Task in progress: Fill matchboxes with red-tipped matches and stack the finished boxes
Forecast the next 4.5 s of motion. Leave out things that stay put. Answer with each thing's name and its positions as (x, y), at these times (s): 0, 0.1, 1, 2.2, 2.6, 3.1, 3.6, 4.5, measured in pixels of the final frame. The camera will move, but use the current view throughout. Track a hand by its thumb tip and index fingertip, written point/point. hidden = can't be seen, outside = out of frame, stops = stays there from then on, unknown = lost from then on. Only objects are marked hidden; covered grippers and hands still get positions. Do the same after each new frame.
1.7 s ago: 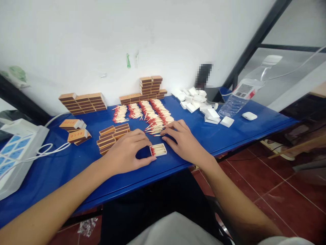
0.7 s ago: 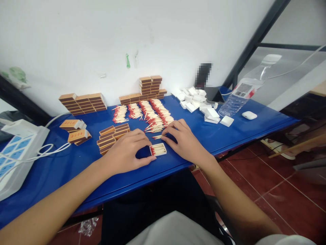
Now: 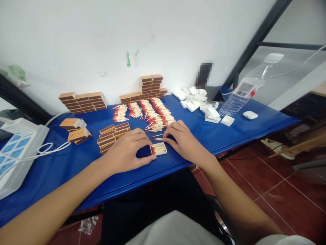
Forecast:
white matchbox tray: (159, 149) (159, 149) (158, 150) (158, 151) (159, 152) (158, 151) (160, 143) (159, 139)
orange matchbox sleeve: hidden hidden hidden hidden hidden (125, 140) (127, 143) (143, 142)
left hand: (156, 156)/(154, 149) (156, 156)/(154, 149) (156, 156)/(154, 149) (156, 157)/(154, 150) (156, 157)/(154, 150) (139, 140)/(135, 136) (132, 147)/(125, 142) (145, 148)/(142, 136)
right hand: (162, 138)/(164, 140) (163, 137)/(165, 141) (165, 143)/(165, 145) (158, 148)/(160, 151) (160, 148)/(157, 153) (162, 157)/(160, 148) (162, 148)/(163, 142) (160, 146)/(164, 139)

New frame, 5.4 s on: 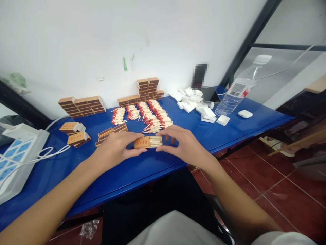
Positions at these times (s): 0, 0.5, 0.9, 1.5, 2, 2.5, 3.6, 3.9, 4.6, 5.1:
white matchbox tray: (155, 142) (152, 145) (146, 144) hidden hidden hidden hidden hidden hidden hidden
orange matchbox sleeve: (143, 143) (146, 144) (140, 142) (73, 129) (72, 136) stops
white matchbox tray: hidden hidden hidden hidden hidden hidden (212, 111) (209, 111) (207, 111) (199, 110)
left hand: (145, 150)/(144, 137) (150, 154)/(152, 130) (149, 147)/(150, 127) (84, 129)/(73, 130) (84, 124)/(72, 124) (127, 135)/(121, 136) (141, 141)/(141, 138) (142, 142)/(143, 140) (143, 144)/(142, 143) (146, 147)/(147, 139)
right hand: (155, 150)/(156, 138) (145, 161)/(146, 139) (143, 164)/(144, 138) (144, 154)/(147, 144) (144, 154)/(148, 147) (187, 116)/(188, 120) (208, 111)/(214, 111) (205, 114)/(207, 115) (205, 112)/(206, 114) (201, 111)/(201, 115)

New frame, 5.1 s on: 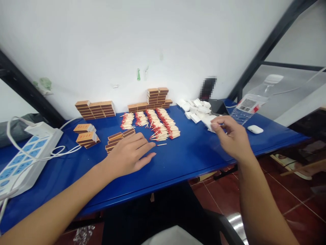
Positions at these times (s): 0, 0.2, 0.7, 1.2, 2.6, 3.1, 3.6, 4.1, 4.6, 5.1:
white matchbox tray: (208, 122) (165, 152) (162, 157) (160, 156) stops
red-tipped match: (161, 145) (161, 145) (161, 145) hidden (163, 146) (163, 148) (160, 159) stops
left hand: (155, 155)/(156, 147) (161, 167)/(157, 148) (163, 167)/(159, 150) (160, 166)/(154, 161) (155, 160)/(150, 154) (155, 159)/(151, 152) (157, 161)/(153, 154) stops
right hand: (211, 124)/(211, 128) (169, 153)/(169, 155) (164, 145)/(164, 144) (166, 142)/(166, 142) (166, 146)/(169, 147) (168, 146)/(171, 148) (166, 149)/(168, 153) (165, 144)/(163, 144) (168, 144)/(165, 141) (169, 144)/(171, 147)

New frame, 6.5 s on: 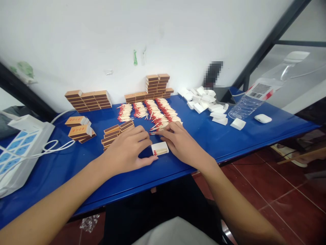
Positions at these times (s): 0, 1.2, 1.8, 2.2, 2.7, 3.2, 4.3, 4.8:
small bunch of red-tipped matches: (156, 133) (160, 135) (163, 138) (160, 147) (161, 150) (161, 151) hidden hidden
right hand: (163, 138)/(153, 134) (165, 136)/(158, 134) (164, 137)/(166, 139) (161, 145)/(160, 147) (162, 146)/(161, 147) (173, 132)/(168, 133) (168, 136)/(161, 132) (167, 136)/(161, 132)

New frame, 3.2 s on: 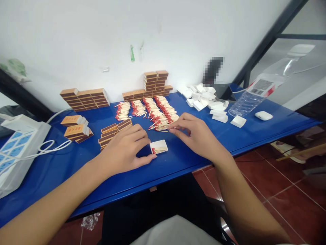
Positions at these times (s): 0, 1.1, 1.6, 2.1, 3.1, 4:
small bunch of red-tipped matches: (164, 131) (162, 134) (162, 134) (163, 135) (158, 147) (159, 148)
right hand: (171, 130)/(167, 131) (166, 134)/(159, 130) (166, 134)/(159, 130) (166, 134)/(168, 137) (161, 143)/(161, 146) (181, 128)/(177, 129)

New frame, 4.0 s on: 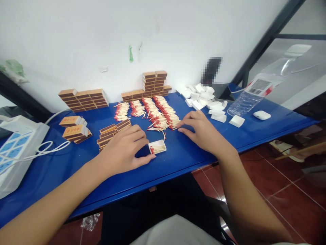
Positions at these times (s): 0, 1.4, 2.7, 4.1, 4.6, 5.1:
small bunch of red-tipped matches: (175, 127) (175, 130) (158, 146) (158, 148) hidden hidden
right hand: (180, 128)/(177, 130) (180, 128)/(180, 132) (161, 143)/(161, 147) (175, 132)/(172, 133) (180, 128)/(179, 131) (181, 128)/(181, 133)

